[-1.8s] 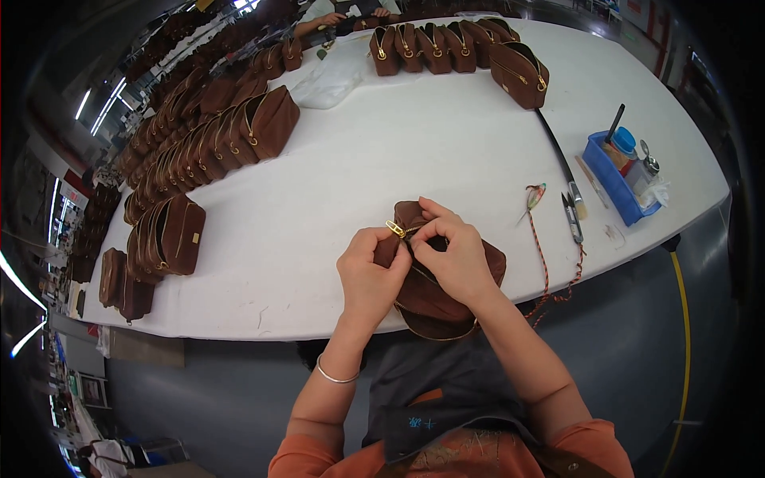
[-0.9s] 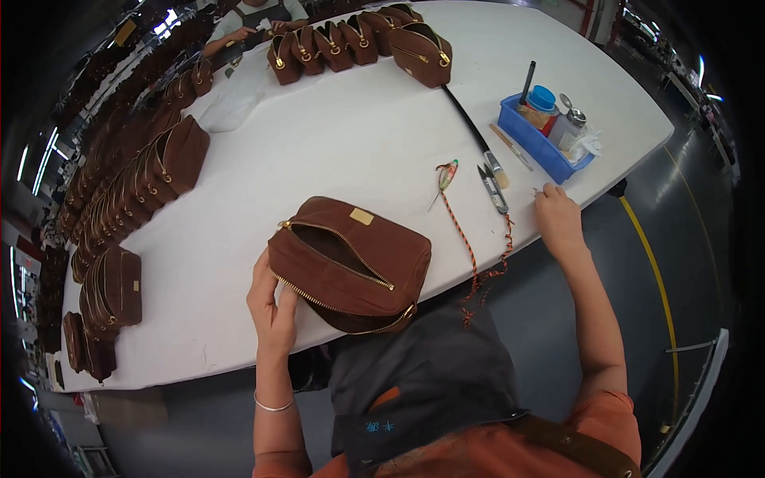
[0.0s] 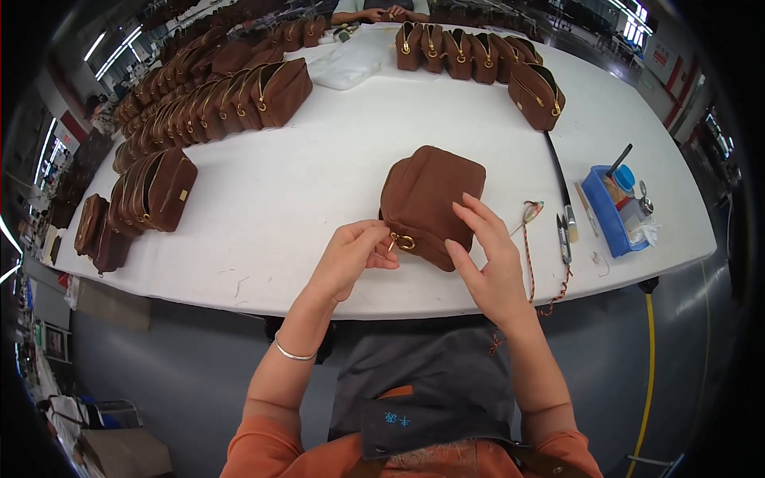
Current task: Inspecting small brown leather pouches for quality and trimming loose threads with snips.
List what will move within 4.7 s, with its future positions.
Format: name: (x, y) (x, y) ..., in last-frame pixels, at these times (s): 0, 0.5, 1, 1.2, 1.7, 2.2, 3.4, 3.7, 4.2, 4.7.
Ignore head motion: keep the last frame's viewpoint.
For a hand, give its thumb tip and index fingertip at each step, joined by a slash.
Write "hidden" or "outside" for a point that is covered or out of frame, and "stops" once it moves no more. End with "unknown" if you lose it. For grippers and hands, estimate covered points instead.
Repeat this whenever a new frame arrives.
brown leather zip pouch: (433, 206) (429, 202) (442, 201) (451, 196) (450, 161) (415, 187) (433, 242) (441, 240) (440, 238) (421, 232)
left hand: (383, 225)/(399, 235) (414, 246)/(419, 256) (441, 249)/(447, 233) (453, 241)/(456, 220) (455, 192)/(454, 160) (386, 194)/(403, 171) (376, 247)/(378, 193) (377, 247)/(392, 199) (384, 239)/(396, 201) (377, 240)/(384, 189)
right hand: (454, 246)/(460, 207) (468, 227)/(467, 204) (492, 219)/(484, 202) (502, 210)/(500, 188) (437, 223)/(491, 162) (462, 202)/(455, 140) (400, 240)/(401, 227) (397, 244)/(400, 226) (383, 243)/(391, 224) (453, 225)/(459, 220)

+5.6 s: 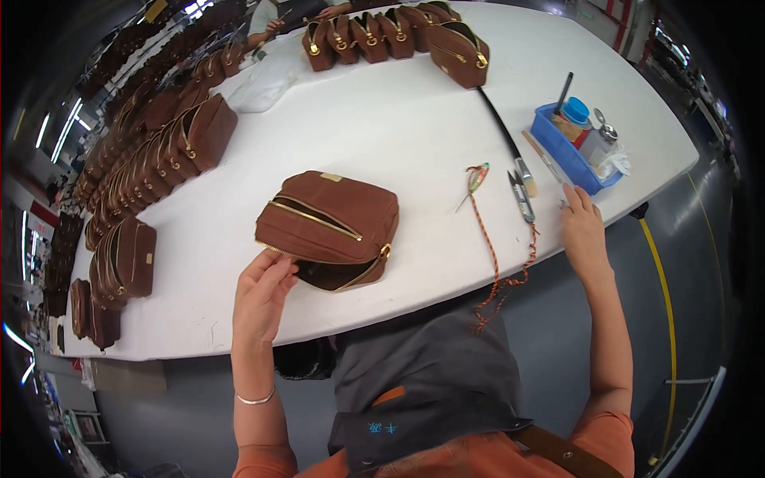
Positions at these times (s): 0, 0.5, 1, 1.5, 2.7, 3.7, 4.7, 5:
brown leather zip pouch: (331, 227) (334, 226) (298, 163) (356, 225) (349, 248) (354, 245) (356, 244) (358, 239)
metal thread snips on a braided cord: (521, 197) (521, 197) (521, 197) (521, 197) (521, 197) (527, 183) (417, 228) (430, 214)
left hand: (285, 266)/(291, 250) (248, 219)/(280, 209) (291, 212)/(302, 192) (355, 272)/(368, 263) (331, 290)/(329, 313) (232, 305)/(244, 313) (312, 245)/(306, 223) (380, 287)/(357, 240)
right hand: (569, 218)/(570, 215) (574, 214)/(571, 212) (552, 216)/(541, 201) (433, 230)/(435, 181) (390, 291)/(384, 250) (541, 204)/(535, 171) (406, 222)/(406, 209) (408, 214)/(410, 211)

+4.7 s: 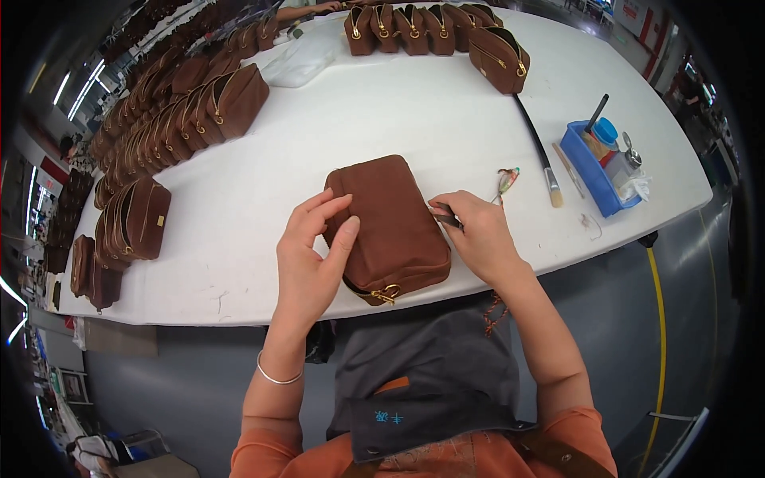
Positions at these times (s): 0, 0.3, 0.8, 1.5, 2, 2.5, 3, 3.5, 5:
brown leather zip pouch: (387, 227) (389, 222) (383, 227) (369, 209) (365, 210) (363, 210) (368, 212) (359, 218) (355, 164)
metal thread snips on a braided cord: (451, 219) (465, 207) (449, 216) (428, 242) (412, 262) (403, 262) (413, 269) (423, 290) hidden
left hand: (348, 221)/(343, 198) (408, 271)/(393, 221) (342, 218)/(324, 193) (378, 264)/(366, 217) (371, 259)/(367, 239) (368, 253)/(362, 236) (370, 254)/(366, 238) (346, 265)/(344, 247) (345, 172)/(327, 146)
right hand: (439, 212)/(440, 200) (442, 204)/(443, 202) (436, 211)/(435, 203) (437, 241)/(435, 243) (398, 266)/(403, 235) (391, 260)/(389, 233) (398, 258)/(391, 234) (413, 294)/(404, 271) (365, 276)/(373, 267)

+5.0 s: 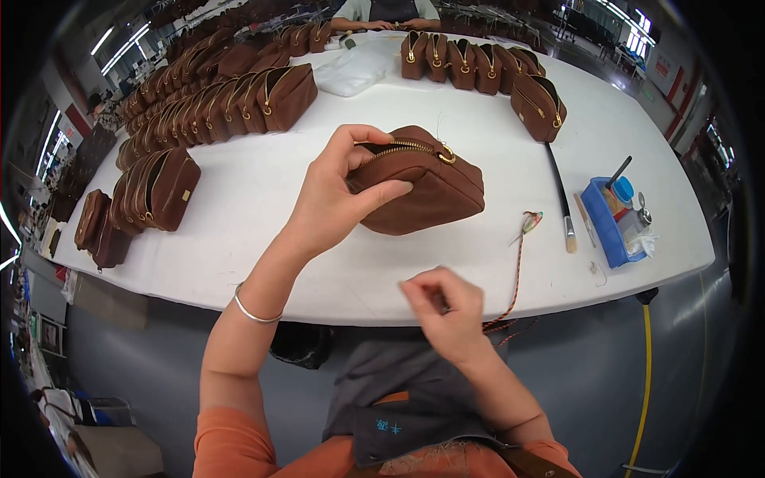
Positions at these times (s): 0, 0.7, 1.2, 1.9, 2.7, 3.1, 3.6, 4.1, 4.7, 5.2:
brown leather zip pouch: (416, 183) (402, 215) (403, 219) (414, 229) (405, 235) (405, 235) (401, 235) (400, 233) (455, 207) (461, 237)
metal thread snips on a braided cord: hidden (472, 217) (489, 269) (480, 306) (476, 328) (478, 313) (474, 268) (465, 252) (451, 305) (435, 367)
long thin loose thread: hidden hidden hidden hidden hidden (359, 286) (246, 271) stops
left hand: (407, 189)/(394, 161) (465, 167)/(433, 174) (464, 274)/(472, 229) (442, 291)/(462, 253) (445, 335)/(459, 312) (306, 275)/(303, 271) (228, 252)/(221, 252) (350, 274)/(360, 282) (431, 264)/(426, 242) (421, 265)/(422, 262)
right hand: (401, 287)/(410, 280) (467, 201)/(470, 202) (472, 255)/(467, 273) (455, 301)/(459, 313) (450, 318)/(443, 323) (449, 305)/(435, 290) (440, 258)/(456, 251) (438, 245)/(440, 264) (455, 256)/(442, 262) (423, 348)/(402, 345)

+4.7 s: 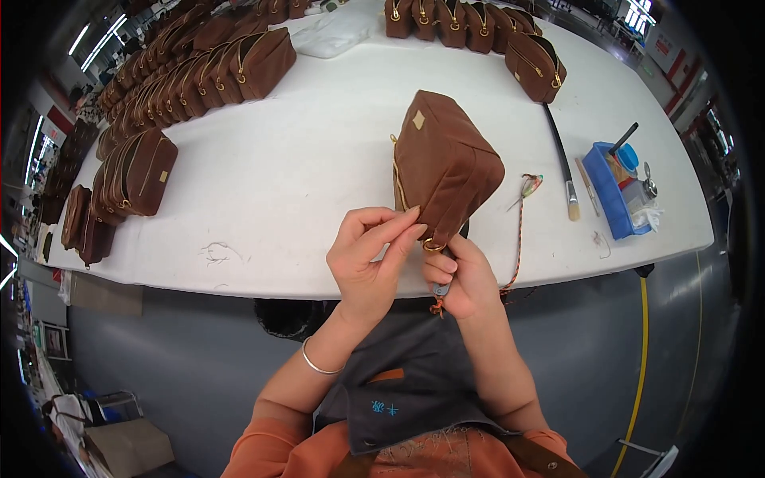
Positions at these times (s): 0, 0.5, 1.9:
brown leather zip pouch: (445, 167) (452, 202) (423, 187)
metal thread snips on a braided cord: (443, 277) (427, 347) (450, 270)
left hand: (419, 232)/(413, 208) (408, 234)/(409, 230) (415, 258)/(415, 256)
right hand: (446, 223)/(432, 229) (413, 327)/(391, 322) (434, 273)/(450, 251)

